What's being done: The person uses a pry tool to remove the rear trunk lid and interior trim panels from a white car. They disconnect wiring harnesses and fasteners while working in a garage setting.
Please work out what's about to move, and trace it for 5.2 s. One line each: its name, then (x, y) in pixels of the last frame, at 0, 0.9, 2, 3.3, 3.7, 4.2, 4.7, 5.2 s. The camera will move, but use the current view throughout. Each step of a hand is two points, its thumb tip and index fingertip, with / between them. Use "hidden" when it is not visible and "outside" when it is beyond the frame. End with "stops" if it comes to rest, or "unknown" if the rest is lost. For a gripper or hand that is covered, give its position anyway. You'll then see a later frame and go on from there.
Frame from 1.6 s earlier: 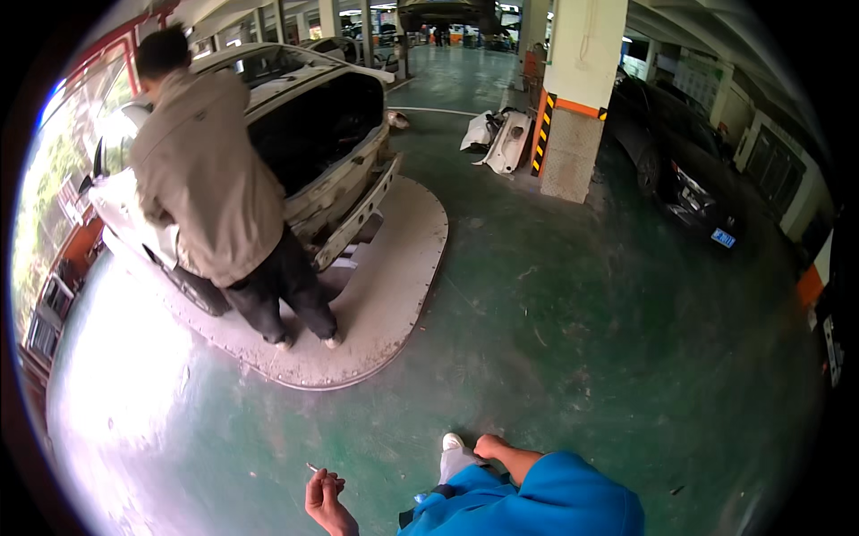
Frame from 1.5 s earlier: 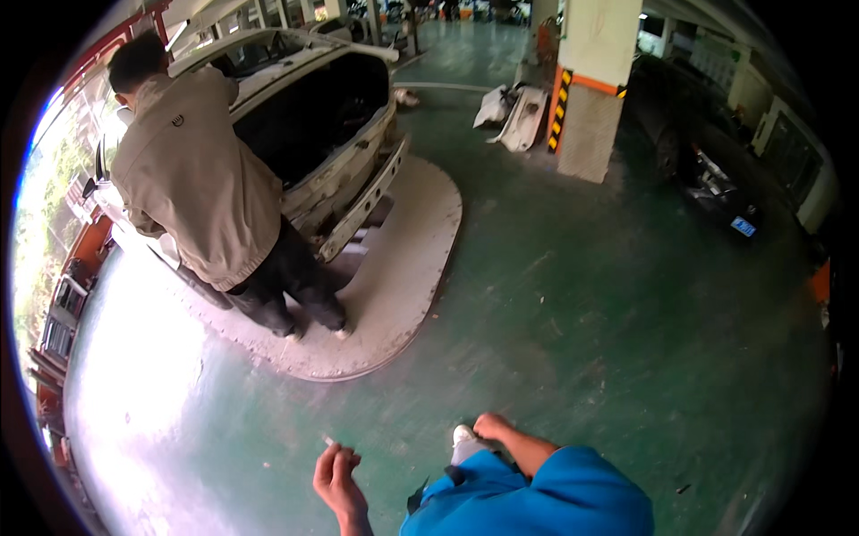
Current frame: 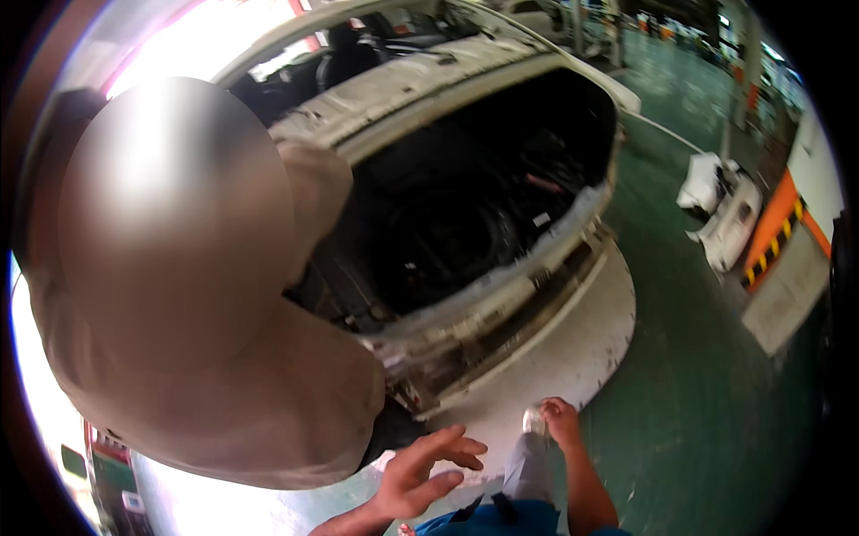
metal pry tool: hidden hidden (294, 380) (363, 144) (326, 168) (317, 173) (302, 177) (288, 141)
black wiring harness with yellow connectors: hidden (243, 135) (243, 135) (243, 135) (236, 152) (251, 130) (228, 120) (231, 112)
left hand: (453, 477)/(458, 431) (453, 375)/(443, 364) (352, 377)/(331, 375) (330, 187)/(322, 169) (298, 218)/(289, 199) (295, 221)/(287, 200) (279, 216)/(274, 191) (263, 157)/(254, 132)
right hand: (544, 408)/(541, 405) (358, 275)/(349, 273) (325, 358)/(329, 357) (343, 127)/(332, 126) (251, 153)/(234, 148) (279, 115)/(272, 122) (264, 142)/(247, 143) (307, 134)/(289, 130)

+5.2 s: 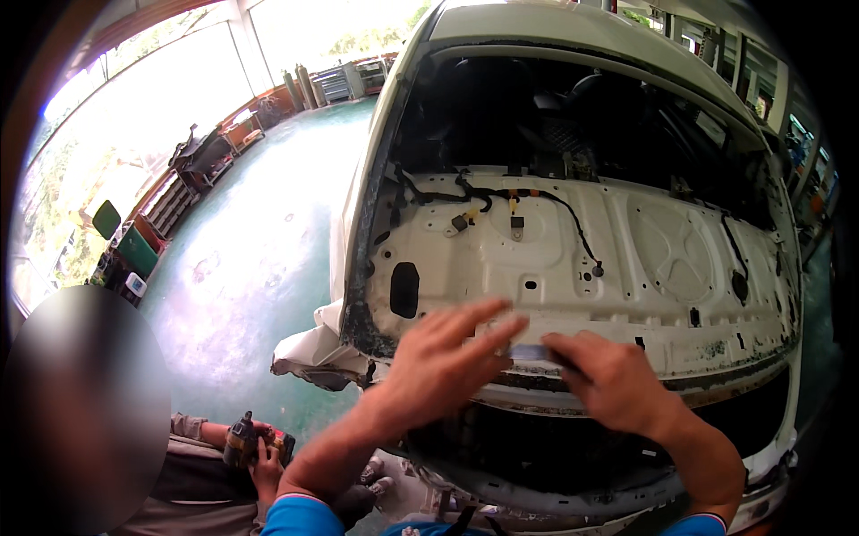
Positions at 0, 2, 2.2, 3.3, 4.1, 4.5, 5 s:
metal pry tool: (540, 354) (592, 213) (578, 200) (566, 168) (565, 196) (560, 186) (566, 207)
black wiring harness with yellow connectors: (490, 193) (508, 198) (508, 195) (509, 193) (512, 194) (512, 196) (485, 186)
left hand: (492, 351)/(508, 307) (538, 184)/(535, 181) (534, 176)/(531, 178) (533, 173)/(531, 173) (528, 166)/(529, 167) (527, 165)/(528, 167) (488, 116)/(487, 116)
right hand: (568, 376)/(553, 338) (603, 227)/(591, 208) (586, 212)/(573, 195) (566, 191)/(552, 179) (570, 208)/(560, 192) (564, 198)/(556, 184) (560, 213)/(556, 198)

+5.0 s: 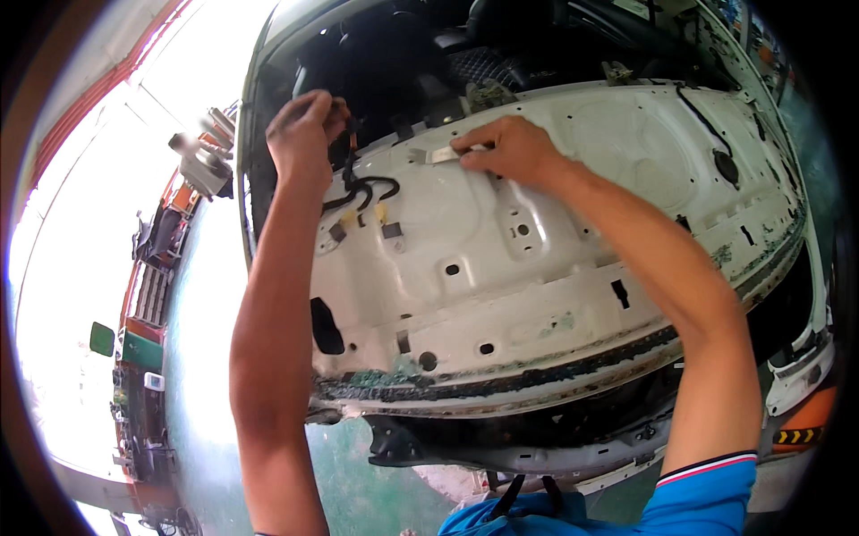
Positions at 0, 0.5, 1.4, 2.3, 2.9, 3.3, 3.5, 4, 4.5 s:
metal pry tool: (476, 149) (423, 112) (388, 103) (412, 123) (380, 137) (370, 135) (372, 136) (372, 149) (372, 158)
black wiring harness with yellow connectors: (354, 178) (346, 179) (361, 151) (348, 147) (333, 159) (335, 159) (341, 156) (349, 141) (339, 149)
left hand: (336, 94)/(339, 94) (322, 91)/(329, 89) (361, 188)/(361, 175) (348, 175)/(352, 157) (331, 153)/(319, 146) (329, 152)/(321, 143) (332, 145)/(326, 136) (350, 161)/(349, 148) (337, 148)/(328, 143)
right hand: (470, 160)/(462, 144) (385, 143)/(398, 140) (342, 102)/(353, 112) (440, 128)/(426, 123) (400, 133)/(386, 140) (392, 129)/(379, 133) (392, 135)/(379, 138) (392, 142)/(383, 143) (398, 147)/(390, 145)

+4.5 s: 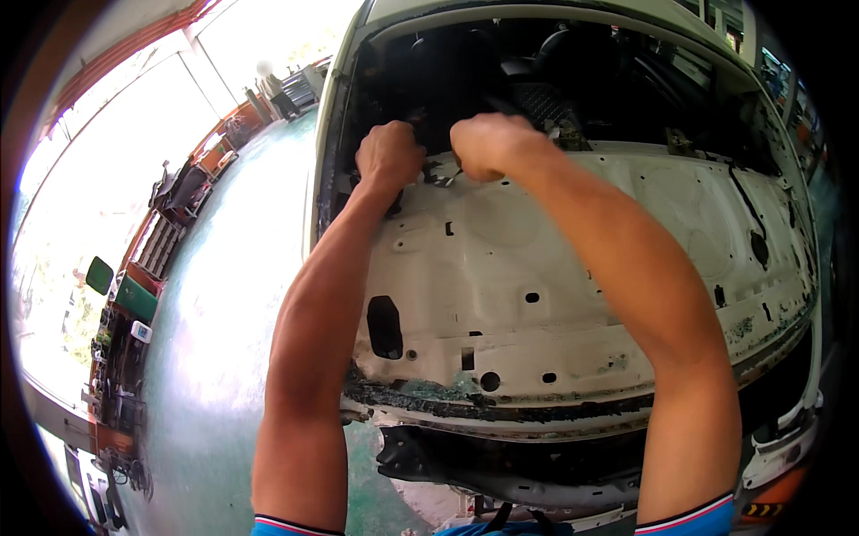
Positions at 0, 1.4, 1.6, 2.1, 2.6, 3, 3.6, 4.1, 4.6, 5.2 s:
metal pry tool: (460, 169) (487, 173) (487, 190) (451, 186) (415, 175) (424, 184) (427, 189) (492, 181) (558, 218) (551, 231)
black wiring harness with yellow connectors: (420, 150) (409, 164) (409, 177) (405, 162) (392, 193) (405, 177) (404, 159) (405, 144) (401, 126) (409, 144)
left hand: (419, 149)/(409, 141) (415, 150)/(401, 140) (423, 168)/(409, 150) (392, 176)/(398, 151) (396, 165)/(388, 159) (405, 159)/(400, 153) (395, 152)/(400, 143) (398, 140)/(410, 111) (384, 112)/(382, 98) (400, 141)/(386, 92)
right hand: (490, 166)/(479, 161) (500, 188)/(481, 175) (509, 198)/(482, 183) (480, 190)/(459, 182) (448, 171)/(433, 172) (447, 179)/(436, 176) (454, 192)/(441, 189) (508, 189)/(494, 173) (577, 229)/(559, 213) (593, 242)/(559, 225)

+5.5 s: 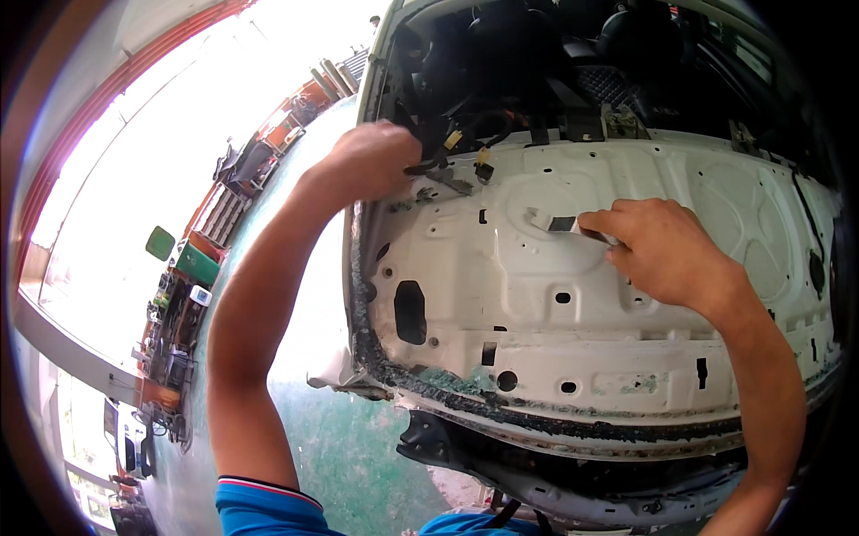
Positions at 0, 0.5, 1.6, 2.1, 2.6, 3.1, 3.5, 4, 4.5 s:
metal pry tool: (591, 230) (595, 243) (455, 197) stops
black wiring harness with yellow connectors: (454, 138) (451, 147) (470, 140) (465, 135) (474, 141) (476, 143) (471, 158) (461, 128) (460, 125)
left hand: (407, 178)/(408, 158) (402, 170)/(412, 166) (432, 138)/(436, 129) (429, 129)/(432, 121) (432, 133)/(435, 121) (436, 135)/(440, 125) (435, 185)/(455, 172) (439, 132)/(438, 120) (428, 119)/(435, 116)
right hand: (632, 246)/(598, 231) (645, 272)/(609, 247) (479, 213)/(462, 205) (469, 202)/(463, 193) (453, 206)/(455, 192) (452, 205)/(456, 194) (455, 212)/(454, 205) (455, 212)/(455, 196) (452, 210)/(459, 192)

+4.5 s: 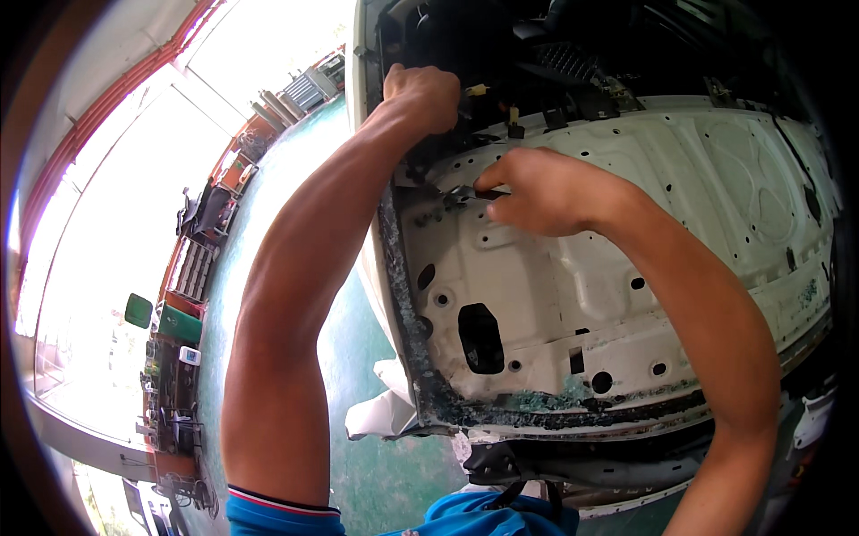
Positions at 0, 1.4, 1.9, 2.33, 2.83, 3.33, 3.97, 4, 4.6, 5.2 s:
metal pry tool: (490, 194) (464, 194) (517, 186) (571, 180) (720, 274) (727, 284) (733, 295) (732, 296) (738, 382) (683, 474)
black wiring harness with yellow connectors: (467, 118) (486, 124) (512, 105) (494, 88) (517, 85) (503, 103) (525, 118) (522, 118) hidden hidden
left hand: (432, 115)/(436, 112) (446, 124)/(450, 121) (465, 97)/(471, 89) (457, 78)/(464, 66) (497, 64)/(494, 58) (501, 92)/(493, 85) (512, 109)/(512, 109) (509, 111)/(509, 112) (553, 116)/(559, 97) outside
right hand: (500, 213)/(494, 191) (496, 215)/(498, 206) (471, 152)/(490, 164) (597, 191)/(616, 191) (731, 290)/(751, 306) (739, 303)/(758, 311) (740, 314)/(758, 317) (739, 316)/(756, 318) (745, 401)/(757, 395) (675, 491)/(669, 487)

